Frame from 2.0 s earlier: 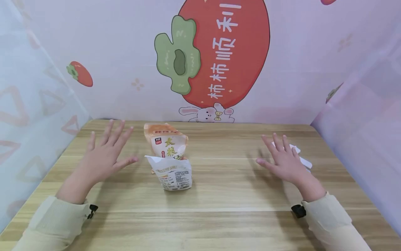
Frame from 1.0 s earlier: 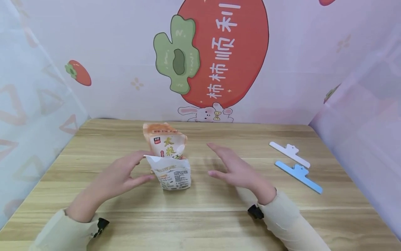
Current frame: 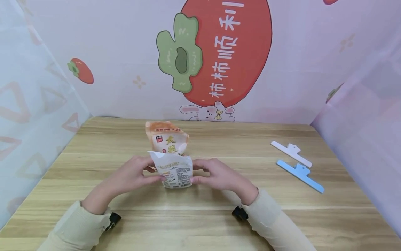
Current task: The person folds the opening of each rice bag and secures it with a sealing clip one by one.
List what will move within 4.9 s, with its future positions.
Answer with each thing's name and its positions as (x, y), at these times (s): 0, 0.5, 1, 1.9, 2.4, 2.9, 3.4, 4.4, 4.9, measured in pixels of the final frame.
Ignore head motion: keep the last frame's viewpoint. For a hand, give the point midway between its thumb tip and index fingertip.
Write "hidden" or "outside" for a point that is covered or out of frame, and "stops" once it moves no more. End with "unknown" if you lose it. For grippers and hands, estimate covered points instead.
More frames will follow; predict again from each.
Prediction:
white rice bag: (175, 171) (180, 172) (190, 172) (208, 178) (214, 180) (212, 179) (213, 178) (211, 179) (209, 179)
left hand: (166, 174) (172, 176) (183, 175) (200, 183) (205, 185) (205, 185) (205, 172) (208, 158) (211, 161)
right hand: (186, 175) (191, 176) (201, 177) (219, 184) (226, 183) (221, 163) (219, 162) (216, 160) (214, 162)

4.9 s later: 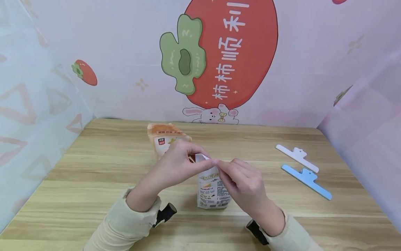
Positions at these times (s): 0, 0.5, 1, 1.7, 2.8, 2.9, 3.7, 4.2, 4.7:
left hand: (214, 165) (215, 163) (212, 164) (209, 162) (211, 163) (211, 163) (216, 174) (211, 172) (212, 169)
right hand: (217, 167) (218, 167) (220, 169) (224, 172) (220, 167) (218, 169) (219, 174) (222, 179) (224, 180)

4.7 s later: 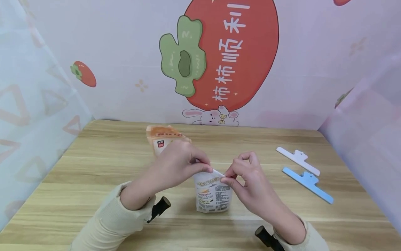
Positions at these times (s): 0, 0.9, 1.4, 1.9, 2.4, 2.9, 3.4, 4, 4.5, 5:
left hand: (211, 173) (220, 178) (213, 177) (213, 175) stops
right hand: (224, 184) (224, 185) (223, 185) (220, 180) (221, 182) (224, 184) (227, 184) (247, 167) (279, 158) (304, 152)

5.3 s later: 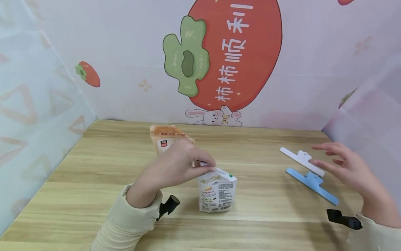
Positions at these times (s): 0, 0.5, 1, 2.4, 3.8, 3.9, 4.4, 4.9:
blue sealing clip: (312, 184) (312, 184) (312, 184) (310, 185) (299, 179) (298, 179) (288, 179) (279, 180)
right hand: (315, 156) (316, 162) (311, 172) (314, 181) (301, 175) (299, 174) (290, 174) (282, 178)

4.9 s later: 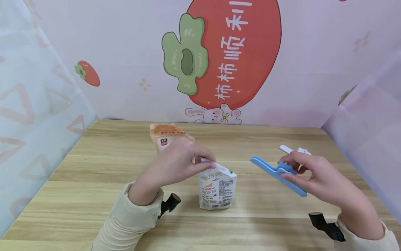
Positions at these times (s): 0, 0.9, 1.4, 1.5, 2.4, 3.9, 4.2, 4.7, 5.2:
blue sealing clip: (280, 174) (262, 177) (256, 178) (256, 179) (249, 182) (242, 179) (242, 178) (239, 178) (235, 177)
right hand: (282, 174) (269, 179) (264, 179) (263, 180) (254, 182) (246, 176) (246, 176) (245, 174) (241, 173)

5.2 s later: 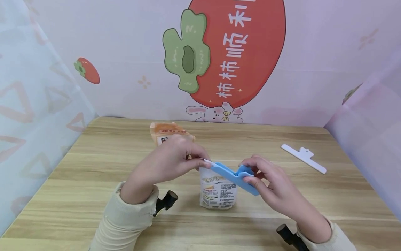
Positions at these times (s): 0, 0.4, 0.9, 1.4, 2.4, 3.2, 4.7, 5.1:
blue sealing clip: (237, 178) (234, 176) (232, 175) (230, 174) (221, 169) (221, 170) (220, 173) (219, 173)
left hand: (210, 168) (208, 169) (207, 173) (204, 176) (206, 176) (207, 176) (205, 194) (208, 195)
right hand: (243, 174) (239, 172) (237, 172) (237, 170) (227, 167) (228, 166) (232, 193) (229, 195)

